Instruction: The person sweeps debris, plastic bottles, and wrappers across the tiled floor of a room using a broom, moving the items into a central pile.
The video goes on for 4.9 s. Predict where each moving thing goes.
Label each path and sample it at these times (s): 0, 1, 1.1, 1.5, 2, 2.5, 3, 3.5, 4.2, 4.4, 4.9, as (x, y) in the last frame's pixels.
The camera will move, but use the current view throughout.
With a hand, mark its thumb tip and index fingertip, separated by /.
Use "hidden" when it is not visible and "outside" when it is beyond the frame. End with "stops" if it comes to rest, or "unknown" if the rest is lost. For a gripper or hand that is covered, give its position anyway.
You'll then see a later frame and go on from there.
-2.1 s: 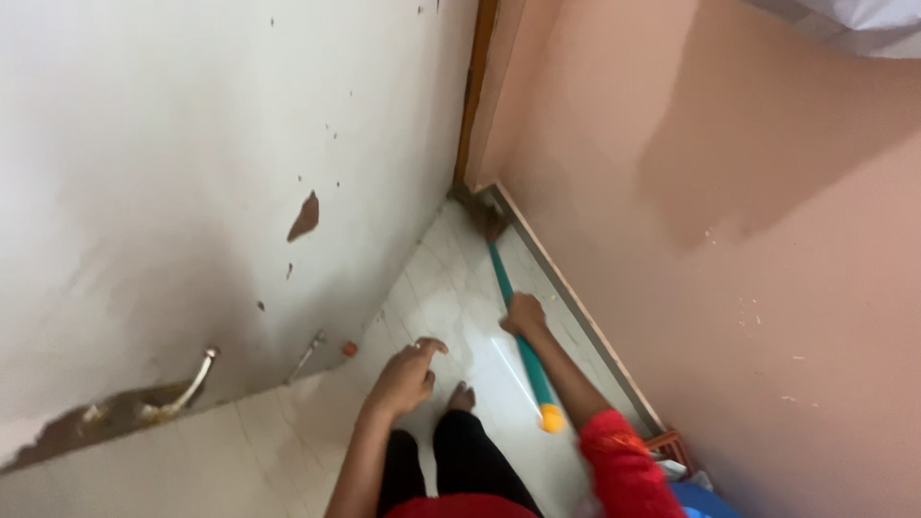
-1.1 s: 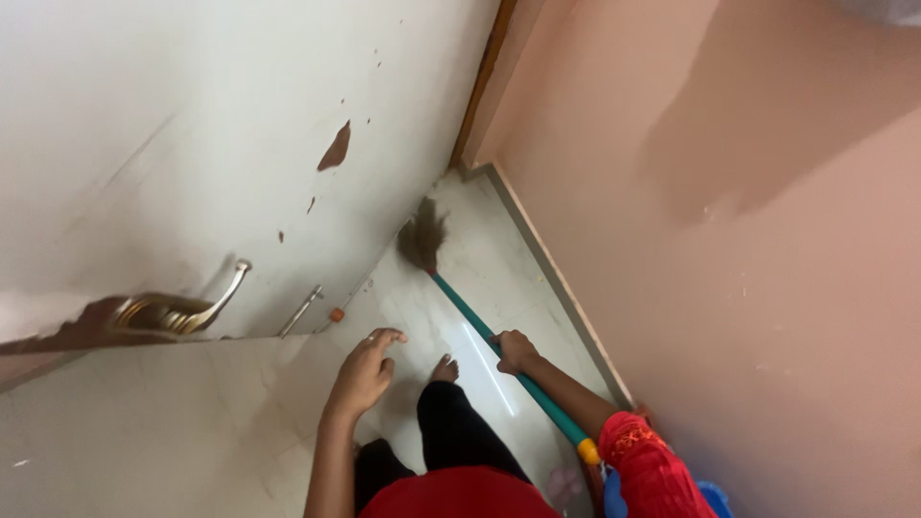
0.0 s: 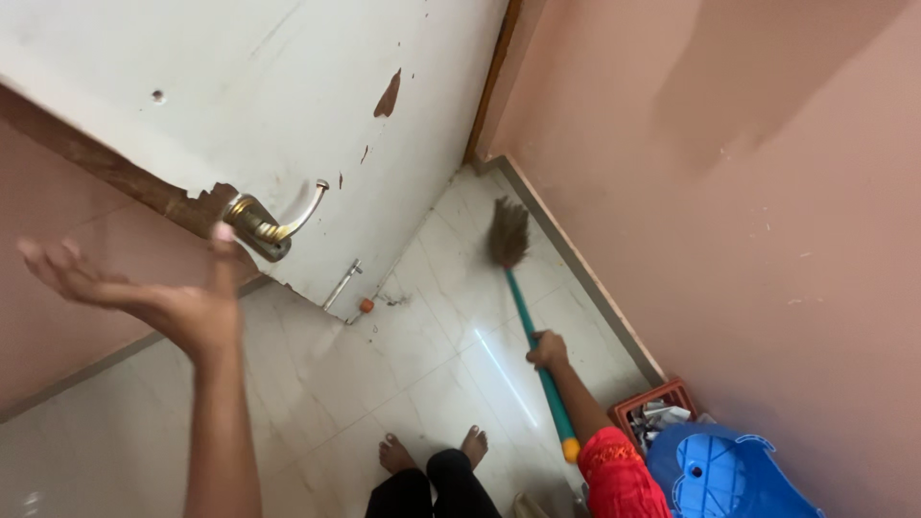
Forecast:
grass broom with teal handle and yellow cap: (522, 314) (545, 399) (569, 400) (635, 405) (623, 438) (645, 448) (541, 453) (410, 352) (363, 382) (329, 341) (440, 416)
brown and white door with metal handles: (317, 137) (349, 156) (362, 161) (435, 160) (607, 188) (651, 192) stops
left hand: (223, 242)/(61, 261) (321, 268)/(248, 262) (362, 287)/(288, 277) (519, 365)/(473, 323) (636, 451)/(672, 381) outside (576, 490)/(555, 495) (459, 515)/(432, 504) (382, 399)/(351, 398) (351, 413)/(305, 415) (418, 479)/(365, 465)
right hand: (529, 357)/(532, 335) (591, 470)/(579, 435) (615, 482)/(605, 441) (640, 457)/(646, 426) (624, 455)/(616, 440) (619, 454)/(616, 430) (518, 437)/(519, 433) (412, 366)/(410, 350) (358, 355)/(362, 348) (332, 343)/(339, 332) (434, 401)/(448, 392)

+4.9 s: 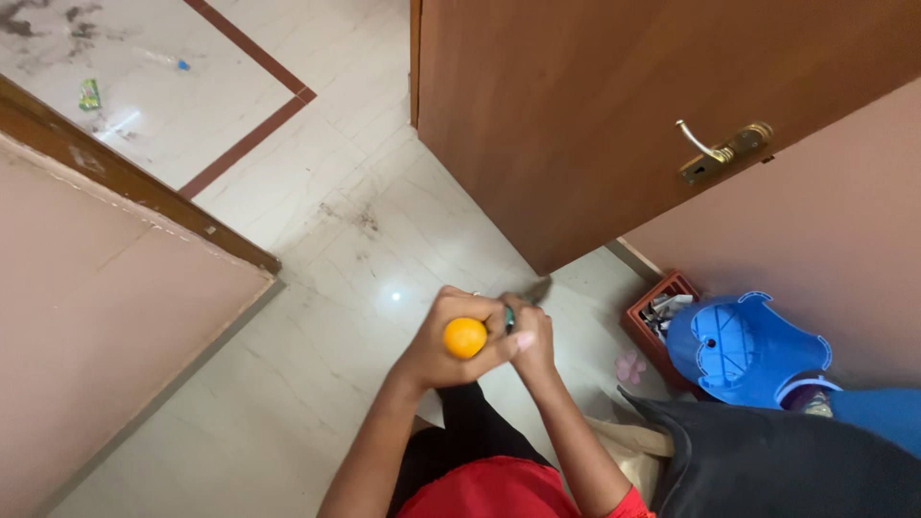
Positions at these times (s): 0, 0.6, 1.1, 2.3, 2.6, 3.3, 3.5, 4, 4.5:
grass broom with teal handle and yellow cap: (508, 317) (393, 154) (476, 151) (415, 144) (429, 182) (399, 181) (362, 132) (380, 226) (358, 425)
left hand: (521, 344)/(474, 349) (416, 189)/(385, 195) (478, 98)/(453, 107) (454, 186)/(457, 205) (560, 191)/(562, 227) (417, 167)/(431, 180) (411, 147)/(426, 163) (482, 235)/(491, 250) (373, 374)/(390, 380)
right hand: (491, 320)/(499, 310) (388, 202)/(383, 190) (470, 190)/(474, 187) (429, 193)/(412, 184) (450, 229)/(432, 239) (414, 204)/(407, 210) (390, 167)/(377, 177) (426, 264)/(416, 280) (391, 427)/(373, 434)

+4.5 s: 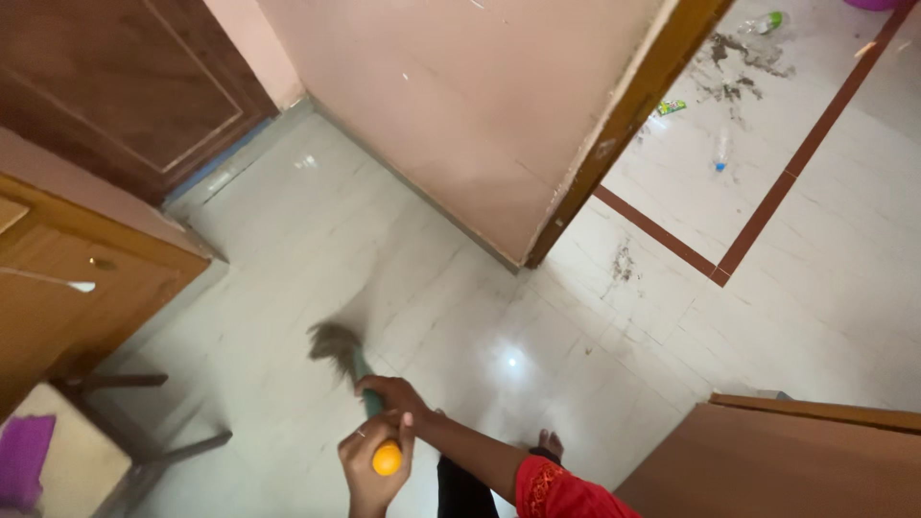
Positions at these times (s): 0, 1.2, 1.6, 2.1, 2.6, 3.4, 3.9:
grass broom with teal handle and yellow cap: (366, 386) (619, 299) (634, 283) (662, 306) (601, 317) (584, 305) (585, 314)
left hand: (405, 411)/(398, 429) (670, 317)/(666, 286) (712, 308)/(690, 273) (714, 376)/(700, 343) (659, 359)/(664, 323) (636, 341)/(629, 311) (634, 367)/(630, 335)
right hand: (364, 409)/(360, 391) (589, 313)/(595, 286) (598, 287)/(600, 266) (638, 315)/(630, 296) (591, 311)/(584, 300) (576, 316)/(572, 300) (570, 324)/(569, 307)

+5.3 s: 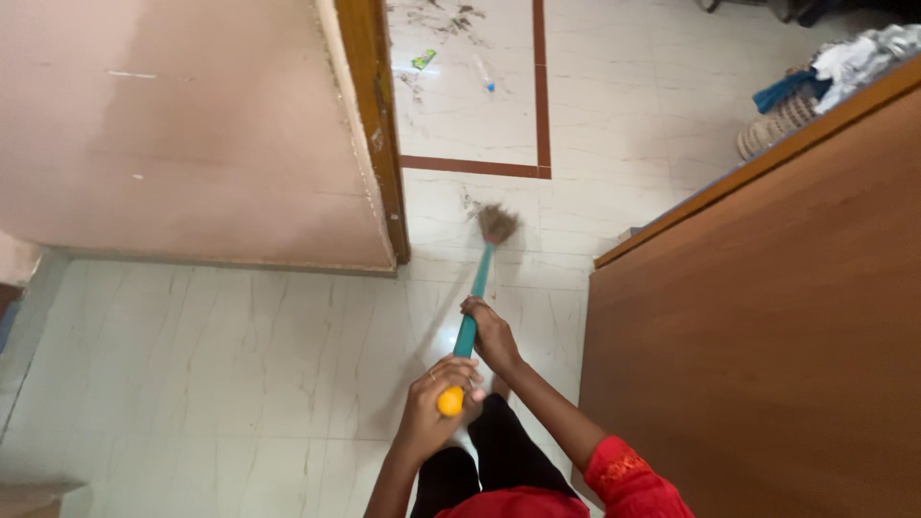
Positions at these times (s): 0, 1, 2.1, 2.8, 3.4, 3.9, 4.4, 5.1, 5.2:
grass broom with teal handle and yellow cap: (476, 295) (471, 200) (542, 103) (487, 317) (501, 138) (600, 224) (577, 233) (630, 49) (630, 75)
left hand: (485, 389)/(470, 388) (506, 243)/(491, 245) (490, 86)/(468, 76) (495, 285)/(484, 272) (503, 222)/(503, 221) (564, 250)/(588, 250) (588, 203)/(580, 207) (628, 34)/(638, 22) (628, 42)/(641, 35)
right hand: (472, 324)/(464, 307) (463, 239)/(458, 229) (511, 162)/(523, 139) (480, 329)/(483, 331) (483, 170)/(487, 171) (572, 259)/(580, 262) (559, 247)/(563, 248) (598, 97)/(609, 90) (604, 116)/(616, 110)

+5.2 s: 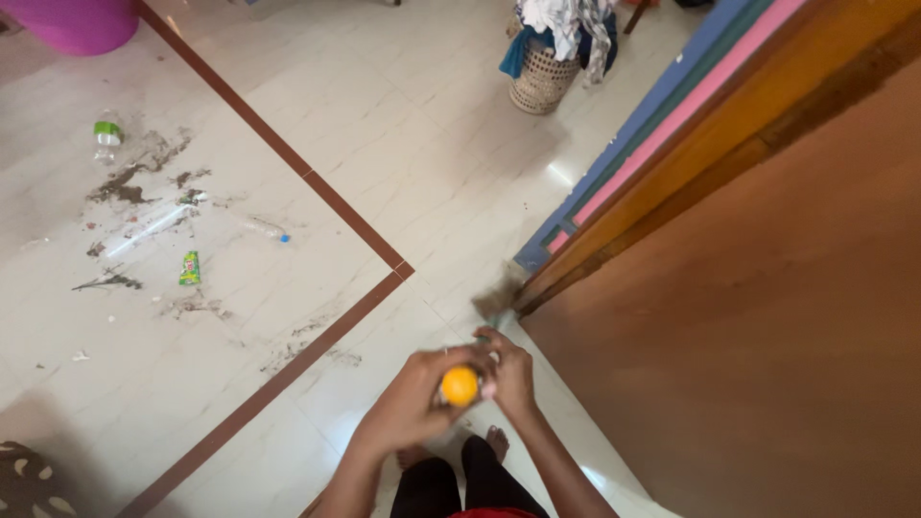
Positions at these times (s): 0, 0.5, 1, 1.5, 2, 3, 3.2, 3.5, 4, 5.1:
grass broom with teal handle and yellow cap: (482, 342) (401, 321) (400, 246) (426, 229) (375, 96) (386, 144) (348, 118) (394, 22) (520, 91) outside
left hand: (483, 399)/(488, 380) (394, 328)/(383, 315) (418, 305)/(411, 279) (421, 222)/(412, 210) (398, 112)/(383, 89) (396, 158)/(381, 154) (379, 121)/(361, 109) (438, 37)/(428, 20) (516, 72)/(512, 57) outside
right hand: (476, 353)/(478, 331) (385, 322)/(379, 316) (402, 270)/(401, 251) (413, 240)/(415, 244) (373, 151)/(370, 128) (373, 186)/(377, 184) (339, 163)/(340, 159) (383, 69)/(386, 68) (520, 117)/(521, 110) (292, 7)/outside

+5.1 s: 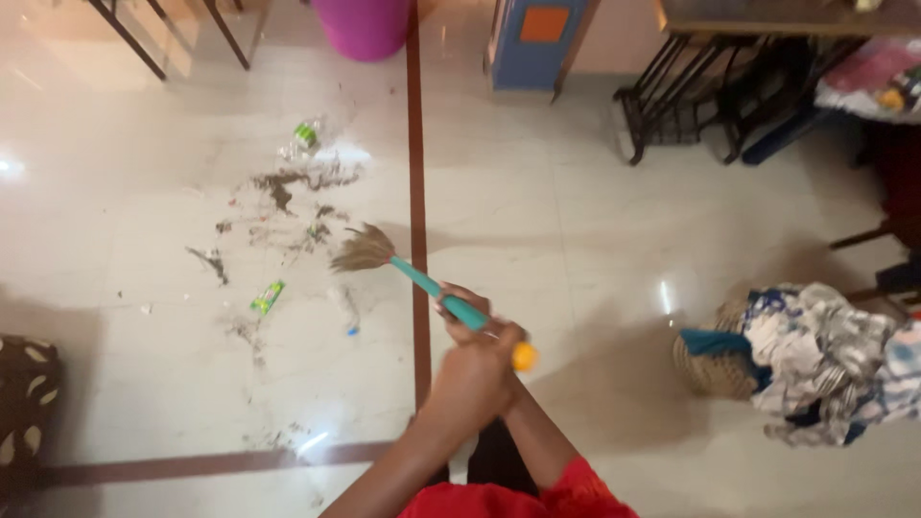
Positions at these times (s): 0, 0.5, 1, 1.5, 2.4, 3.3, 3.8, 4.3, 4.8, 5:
grass broom with teal handle and yellow cap: (427, 285) (659, 331) (569, 301) (364, 220) (531, 170) (478, 23) (654, 125) (623, 134) (448, 81) (413, 59)
left hand: (500, 374)/(512, 343) (692, 393)/(698, 365) (559, 308)/(555, 291) (381, 258)/(366, 242) (518, 172)/(515, 164) (490, 69)/(503, 48) (622, 117)/(638, 108) (600, 133)/(603, 124) (450, 84)/(444, 75) (452, 66)/(447, 48)
right hand: (441, 315)/(443, 296) (639, 345)/(637, 334) (542, 314)/(549, 314) (356, 260)/(361, 248) (519, 197)/(528, 193) (473, 58)/(470, 53) (632, 171)/(639, 162) (613, 158)/(610, 155) (430, 129)/(430, 119) (409, 116)/(403, 109)

